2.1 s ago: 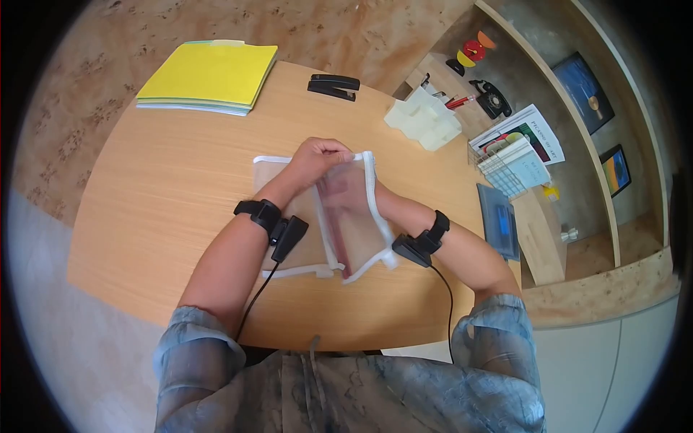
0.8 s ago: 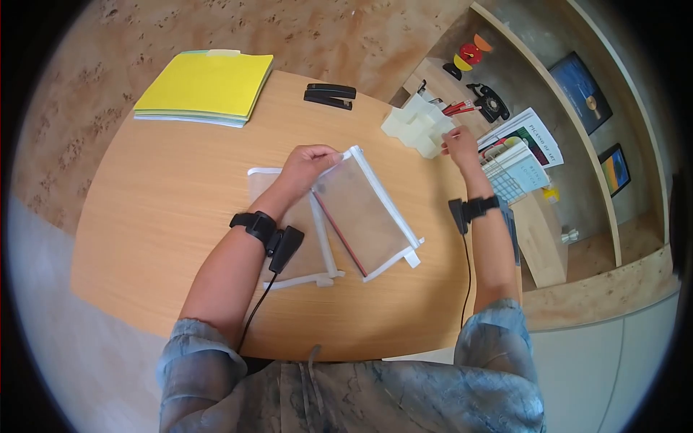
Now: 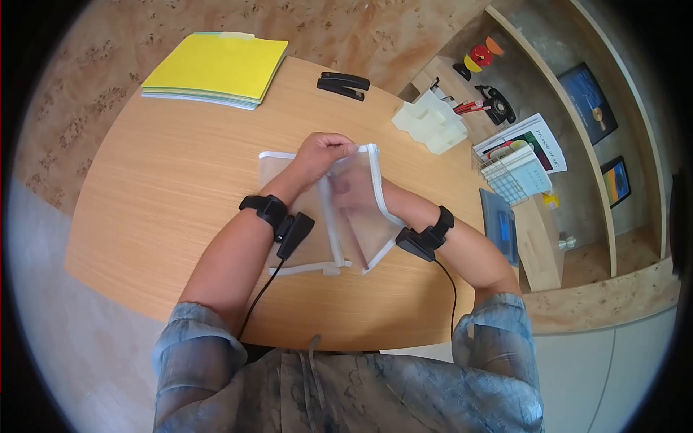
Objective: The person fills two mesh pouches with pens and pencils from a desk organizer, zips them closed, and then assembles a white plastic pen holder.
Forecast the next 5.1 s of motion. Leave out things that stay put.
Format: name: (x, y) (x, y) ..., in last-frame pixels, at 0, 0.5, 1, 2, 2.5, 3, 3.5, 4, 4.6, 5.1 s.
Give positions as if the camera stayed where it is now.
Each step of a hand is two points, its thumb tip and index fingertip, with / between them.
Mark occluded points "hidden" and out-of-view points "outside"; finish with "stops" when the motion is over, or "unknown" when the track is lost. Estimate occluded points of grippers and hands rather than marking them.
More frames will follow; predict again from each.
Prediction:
white mesh zipper pouch: (363, 208) (374, 204) (374, 205) (376, 201) (379, 191) (313, 222) stops
red pencil: (351, 229) (476, 136) (471, 109) hidden hidden hidden hidden hidden hidden hidden
grey mesh zipper pouch: (499, 225) (499, 225) (499, 225) (499, 225) (499, 225) (499, 225) (499, 225) (548, 251) (518, 243) (562, 223)
left hand: (353, 148)/(355, 153) (351, 145)/(354, 151) (352, 146)/(355, 151) (350, 144)/(353, 149) (359, 128)/(357, 135) (310, 143)/(311, 136) (358, 216)/(359, 215) (351, 200)/(355, 197) (403, 181)/(404, 185) (388, 156)/(394, 159)
right hand: (331, 197)/(336, 199) (497, 130)/(493, 132) (477, 103)/(476, 109) (436, 148)/(437, 137) (415, 205)/(397, 184) (370, 243)/(367, 244) (418, 192)/(415, 196) (493, 217)/(491, 216) (413, 197)/(413, 194) (454, 169)/(454, 159)

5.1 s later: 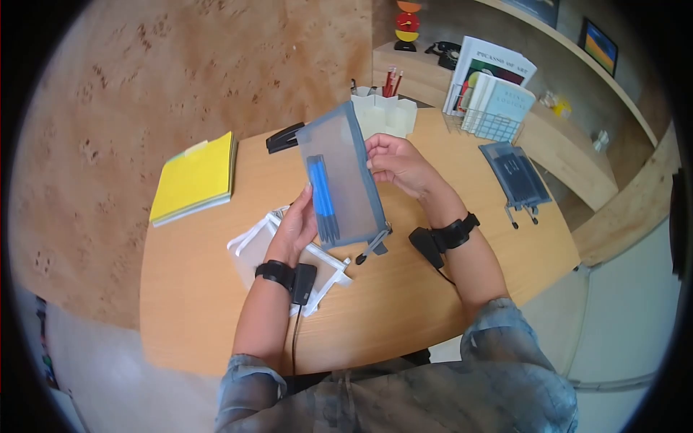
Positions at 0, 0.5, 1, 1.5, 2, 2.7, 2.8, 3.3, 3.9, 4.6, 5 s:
grey mesh zipper pouch: (341, 176) (303, 177) (328, 189) (307, 176) (319, 176) (372, 187) (373, 187) (351, 224) (351, 226) (358, 232) (362, 236)
left hand: (316, 185)/(326, 183) (296, 182)/(296, 177) (321, 188)/(328, 182) (319, 184)/(267, 173) (349, 210)/(334, 199) (349, 224)/(337, 227) (356, 228)/(342, 231) (359, 203)/(343, 209) (337, 190)/(346, 201) (335, 189)/(340, 201) (364, 204)/(361, 219)
right hand: (367, 161)/(363, 153) (351, 202)/(355, 208) (350, 194)/(358, 201) (353, 186)/(361, 199) (346, 189)/(354, 201) (404, 142)/(406, 154) (401, 139)/(400, 150) (355, 159)/(358, 166) (343, 192)/(349, 175) (352, 206)/(351, 203) (344, 219)/(348, 224)

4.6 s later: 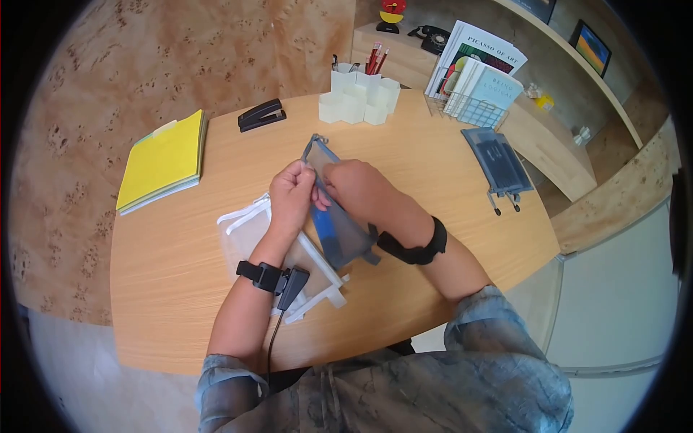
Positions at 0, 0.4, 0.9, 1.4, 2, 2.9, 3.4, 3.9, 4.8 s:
grey mesh zipper pouch: (338, 216) (342, 221) (334, 215) (329, 203) (334, 193) (322, 176) (319, 173) stops
blue pen: hidden hidden hidden hidden (329, 202) (335, 187) (355, 147) (356, 86) (331, 88)
left hand: (314, 169)/(319, 182) (347, 185)/(342, 202) (343, 182)/(338, 195) (318, 176)/(316, 178) (313, 174)/(322, 174) (316, 177)/(315, 169) (305, 170)/(309, 165) (295, 164)/(302, 162) (293, 165)/(301, 164)
right hand: (332, 187)/(331, 185) (323, 202)/(328, 208) (320, 189)/(316, 183) (315, 184)/(312, 179) (320, 173)/(321, 165) (336, 147)/(340, 141) (373, 106)/(373, 108) (384, 63)/(385, 63) (329, 71)/(332, 69)

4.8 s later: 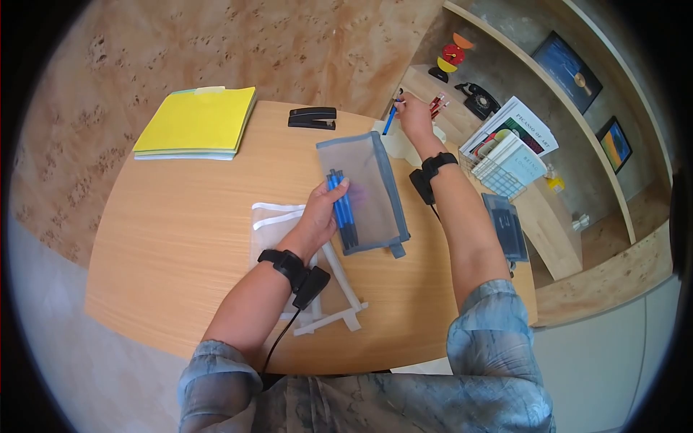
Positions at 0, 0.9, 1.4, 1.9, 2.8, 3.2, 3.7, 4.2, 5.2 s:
blue pen: (390, 119) (374, 115) stops
blue pen: hidden hidden (353, 210) (429, 149) (453, 149) (453, 150) (453, 150) (427, 123) (371, 112)
right hand: (396, 103)/(398, 103) (385, 170)/(381, 169) (350, 201)/(349, 200) (435, 141)/(427, 145) (463, 141)/(456, 148) (465, 142)/(457, 149) (462, 142)/(455, 148) (432, 118)/(426, 122) (390, 119)/(396, 120)

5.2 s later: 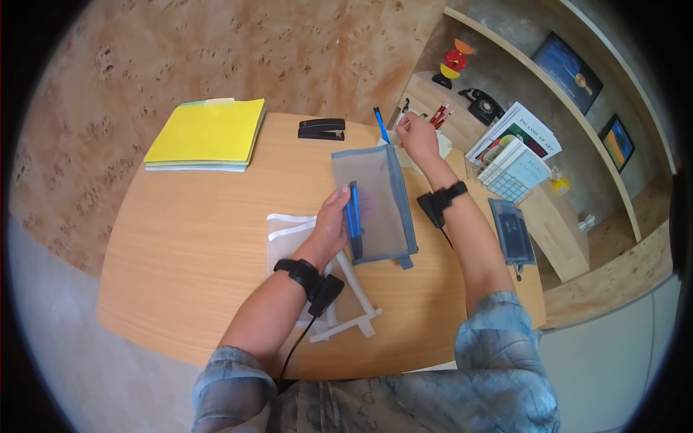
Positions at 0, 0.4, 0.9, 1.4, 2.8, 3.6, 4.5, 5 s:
blue pen: hidden hidden (361, 219) (411, 164) (406, 134) (404, 133) (407, 139) (408, 137)
right hand: (398, 129)/(403, 130) (396, 175)/(397, 177) (378, 200)/(378, 204) (417, 153)/(414, 158) (409, 119)/(414, 129) (406, 115)/(413, 125) (415, 131)/(421, 133) (389, 181)/(390, 183)

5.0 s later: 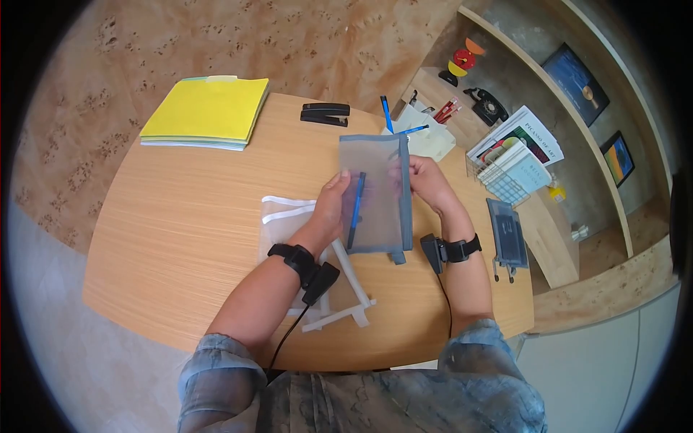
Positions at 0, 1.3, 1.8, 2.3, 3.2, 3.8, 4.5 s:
grey mesh zipper pouch: (375, 194) (374, 197) (374, 197) (375, 197) (371, 196) (398, 189) (310, 262)
blue pen: (356, 210) (409, 113) (413, 113) (405, 117) (392, 112) stops
left hand: (347, 171)/(364, 173) (345, 172)/(363, 177) (346, 172)/(364, 177) (346, 171)/(364, 178) (343, 170)/(360, 172) (352, 166)/(350, 157) (371, 187)/(381, 183)
right hand: (393, 171)/(393, 173) (418, 98)/(423, 94) (418, 97)/(427, 102) (404, 103)/(416, 103) (407, 175)/(407, 174) (430, 178)/(430, 164) (414, 198)/(415, 197)

